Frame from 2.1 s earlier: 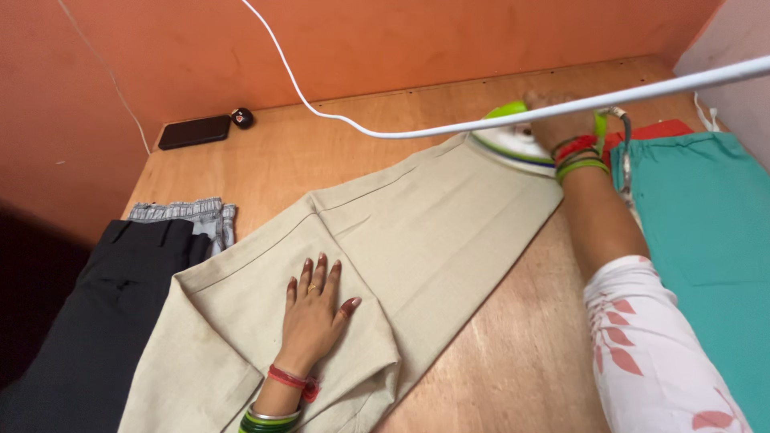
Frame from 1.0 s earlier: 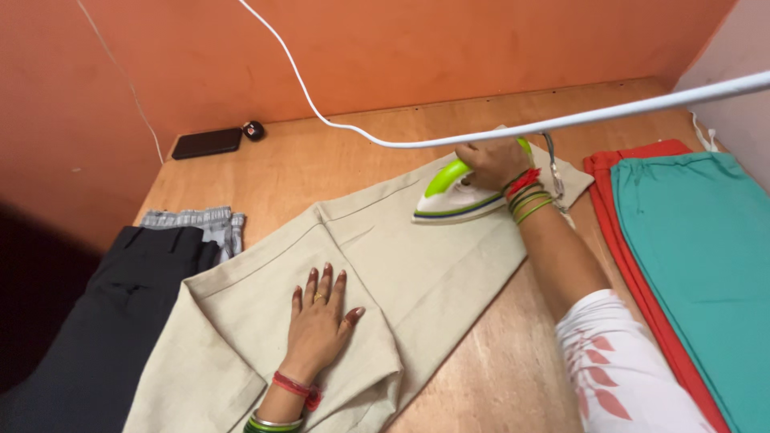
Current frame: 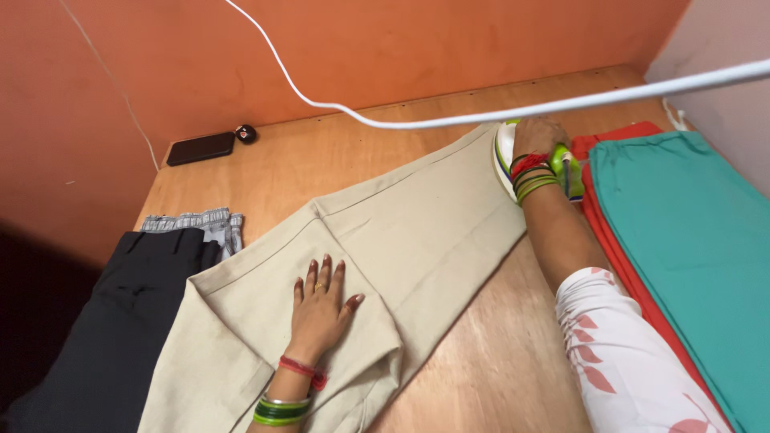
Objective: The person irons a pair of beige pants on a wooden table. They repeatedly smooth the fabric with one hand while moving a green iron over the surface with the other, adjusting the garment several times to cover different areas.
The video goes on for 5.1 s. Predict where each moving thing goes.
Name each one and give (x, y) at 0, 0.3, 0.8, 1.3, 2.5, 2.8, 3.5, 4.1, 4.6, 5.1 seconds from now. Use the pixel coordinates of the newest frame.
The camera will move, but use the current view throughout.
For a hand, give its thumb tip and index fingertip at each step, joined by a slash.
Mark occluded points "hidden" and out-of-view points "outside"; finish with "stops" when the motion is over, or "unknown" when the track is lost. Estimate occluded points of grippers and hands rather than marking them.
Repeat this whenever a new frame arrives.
green and white iron: (517, 162) (526, 187) (542, 207) (519, 178) (415, 212) (391, 213) (513, 327) outside outside outside
beige pants: (355, 274) (349, 283) (345, 287) (344, 279) (352, 298) (357, 291) (353, 294) (348, 328) (360, 323) (366, 309)
left hand: (359, 296)/(338, 262) (359, 297)/(338, 263) (349, 318)/(331, 280) (351, 320)/(332, 280) (359, 331)/(335, 285) (360, 332)/(337, 286) (353, 333)/(332, 290) outside/(218, 409) (262, 352)/(274, 323) outside/(329, 401)
right hand: (535, 126)/(547, 124) (541, 155)/(551, 150) (553, 177)/(557, 170) (530, 160)/(531, 143) (409, 197)/(415, 187) (390, 197)/(392, 189) (527, 321)/(520, 301) outside (487, 374)/(468, 351) (492, 252)/(485, 217)

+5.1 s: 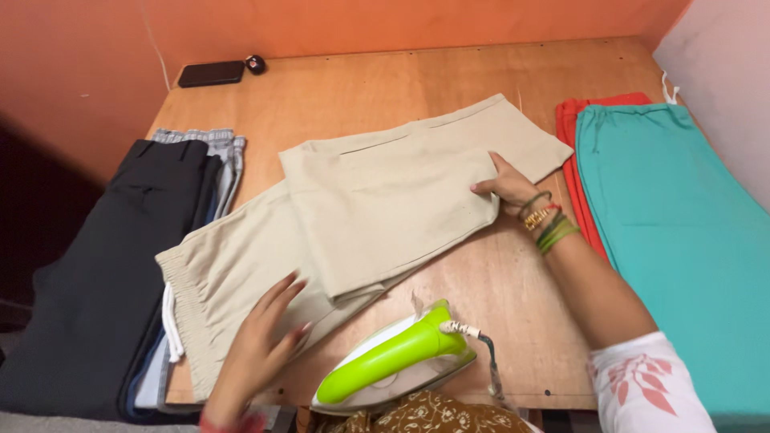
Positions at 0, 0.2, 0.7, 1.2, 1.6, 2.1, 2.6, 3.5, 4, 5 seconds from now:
beige pants: (349, 229) (350, 229) (349, 219) (340, 238) (370, 176) (389, 186) (388, 182) (381, 196) (383, 196) (349, 217)
left hand: (306, 329)/(301, 281) (269, 387)/(261, 334) (232, 364)/(246, 335) (149, 293)/(145, 277) (168, 145)/(168, 124) (273, 238)/(259, 207) (269, 239)/(258, 218) (234, 250)/(186, 237) (246, 252)/(210, 225) (269, 249)/(252, 219)
right hand: (473, 188)/(473, 157) (508, 127)/(512, 97) (522, 184)/(508, 171) (593, 102)/(591, 98) (569, 62)/(563, 33) (576, 150)/(585, 133) (595, 124)/(604, 122) (481, 187)/(479, 163) (444, 191)/(444, 166) (495, 172)/(499, 146)

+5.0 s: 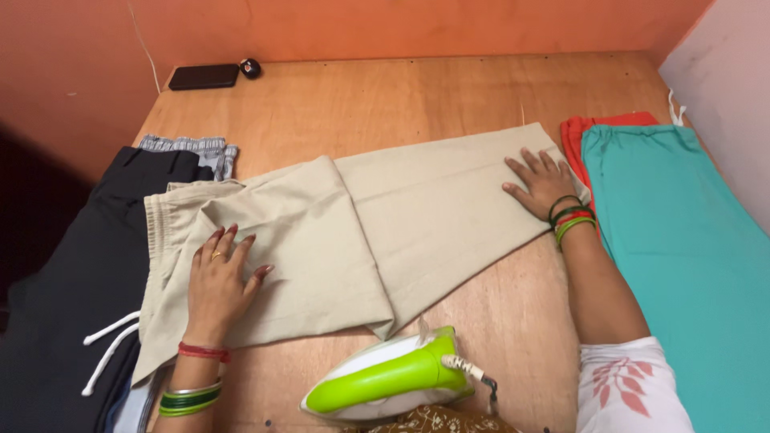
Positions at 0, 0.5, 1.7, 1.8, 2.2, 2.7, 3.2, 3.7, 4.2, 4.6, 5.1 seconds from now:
green and white iron: (391, 379) (390, 380) (386, 176) (385, 182) (463, 228) (469, 177) (548, 184) (468, 249) (510, 168) (500, 262) (500, 262)
stack of teal and red pants: (680, 253) (680, 253) (680, 253) (680, 253) (680, 253) (680, 253) (680, 253) (680, 253) (680, 253) (680, 253) (747, 268)
left hand: (272, 269)/(254, 238) (305, 284)/(292, 250) (386, 309)/(371, 258) (386, 312)/(372, 262) (385, 312)/(372, 261) (384, 317)/(377, 265) (383, 318)/(374, 263) (354, 289)/(334, 246) (349, 284)/(332, 243) (346, 282)/(327, 240) (342, 279)/(324, 238)
right hand: (505, 189)/(510, 161) (394, 401)/(342, 392) (377, 155)/(366, 134) (378, 165)/(364, 142) (472, 215)/(440, 200) (452, 178)/(457, 152) (557, 144)/(561, 145) (467, 235)/(454, 211) (508, 137)/(506, 126) (523, 241)/(520, 198) (630, 194)/(647, 175)

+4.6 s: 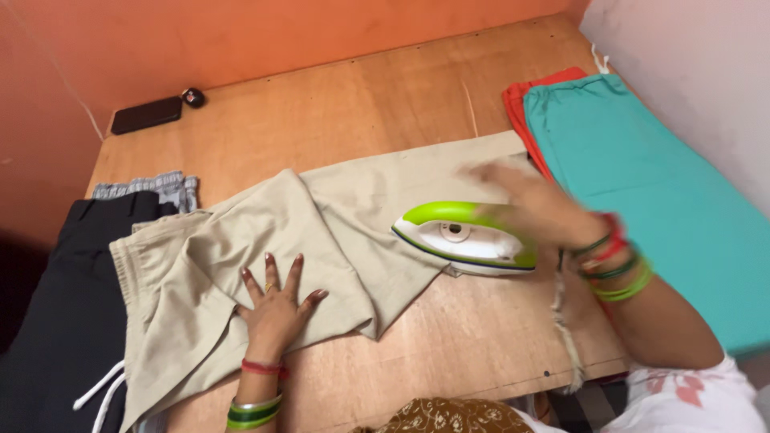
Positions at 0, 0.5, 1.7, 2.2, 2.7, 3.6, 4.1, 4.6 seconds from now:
green and white iron: (467, 238) (467, 238) (489, 221) (449, 174) (397, 162) (411, 195) (504, 151) (512, 126)
beige pants: (327, 247) (326, 245) (333, 240) (331, 234) (334, 235) (334, 239) (336, 233) (339, 230)
stack of teal and red pants: (656, 198) (685, 194) (654, 187) stops
left hand: (326, 293)/(299, 256) (321, 291)/(295, 255) (329, 290)/(300, 259) (375, 256)/(339, 219) stops
right hand: (482, 214)/(470, 174) (574, 149)/(585, 128) (501, 215)/(461, 174) (449, 149)/(446, 137) (390, 145)/(393, 131) (406, 179)/(405, 169) (511, 120)/(516, 119) (523, 89)/(527, 87)

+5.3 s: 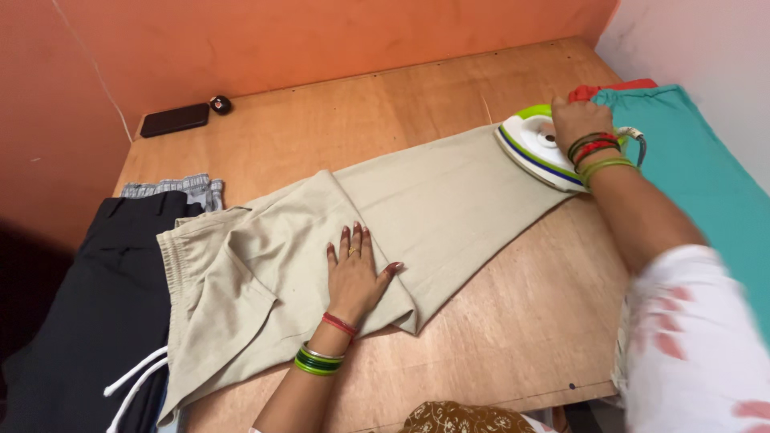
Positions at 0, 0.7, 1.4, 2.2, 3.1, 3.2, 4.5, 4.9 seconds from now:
green and white iron: (545, 148) (535, 148) (552, 147) (552, 150) (526, 127) (524, 137) (503, 131) (465, 175)
right hand: (547, 122)/(564, 112) (548, 112)/(551, 107) (565, 108)/(579, 100) (562, 113)/(569, 102) (539, 99)/(541, 94) (539, 113)/(538, 103) (506, 112)/(512, 95) (465, 150)/(452, 141)

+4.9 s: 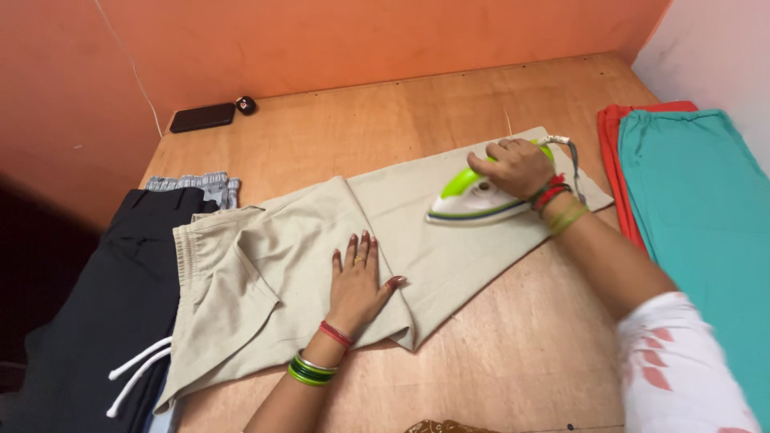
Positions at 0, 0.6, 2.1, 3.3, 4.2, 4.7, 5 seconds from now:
green and white iron: (485, 192) (462, 231) (444, 229) (502, 231) (543, 250) (466, 280) (532, 228)
left hand: (403, 277)/(369, 237) (403, 275)/(373, 240) (390, 267)/(360, 233) (380, 279)/(359, 242) (387, 276)/(366, 239) stops
right hand: (487, 168)/(474, 158) (457, 211)/(453, 199) (444, 218)/(407, 223) (500, 222)/(469, 221) (551, 234)/(517, 230) (470, 289)/(438, 286) (527, 223)/(508, 205)

